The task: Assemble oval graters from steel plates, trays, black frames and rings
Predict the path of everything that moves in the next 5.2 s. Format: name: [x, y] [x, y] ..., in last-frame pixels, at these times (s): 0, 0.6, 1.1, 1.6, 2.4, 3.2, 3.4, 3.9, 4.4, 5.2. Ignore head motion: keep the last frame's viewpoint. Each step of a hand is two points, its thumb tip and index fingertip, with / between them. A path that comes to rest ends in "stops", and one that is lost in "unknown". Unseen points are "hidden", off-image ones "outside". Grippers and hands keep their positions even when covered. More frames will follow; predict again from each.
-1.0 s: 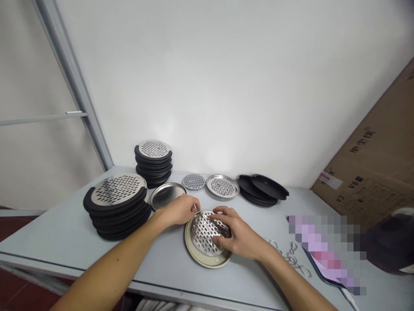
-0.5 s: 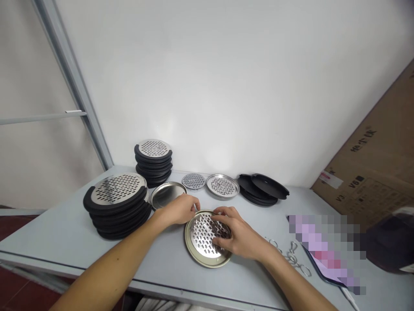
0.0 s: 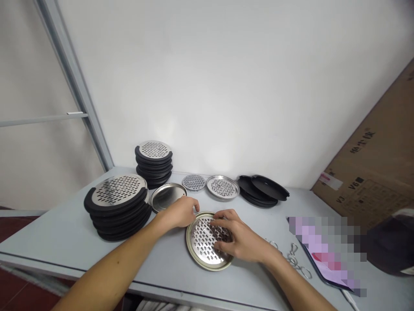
flat perforated steel plate: [210, 240] [212, 242] [219, 244] stops
gold-rimmed metal tray: [210, 241] [212, 243] [219, 247] [219, 247] [218, 246] [217, 247] [217, 248] [217, 248] [217, 245] [216, 236]
left hand: [191, 216]/[198, 213] [195, 219]/[201, 214] [200, 223]/[208, 222] [199, 224]/[210, 224] [198, 223]/[208, 225] [197, 224]/[210, 223] [199, 224]/[209, 221] [196, 223]/[205, 222] [198, 220]/[205, 220] [198, 213]/[202, 214]
right hand: [218, 246]/[209, 225] [230, 219]/[222, 214] [231, 221]/[221, 221] [231, 221]/[219, 225] [233, 224]/[222, 229] [232, 224]/[222, 228] [230, 214]/[223, 212] [227, 198]/[221, 195] [226, 198]/[222, 199] [243, 188]/[243, 187]

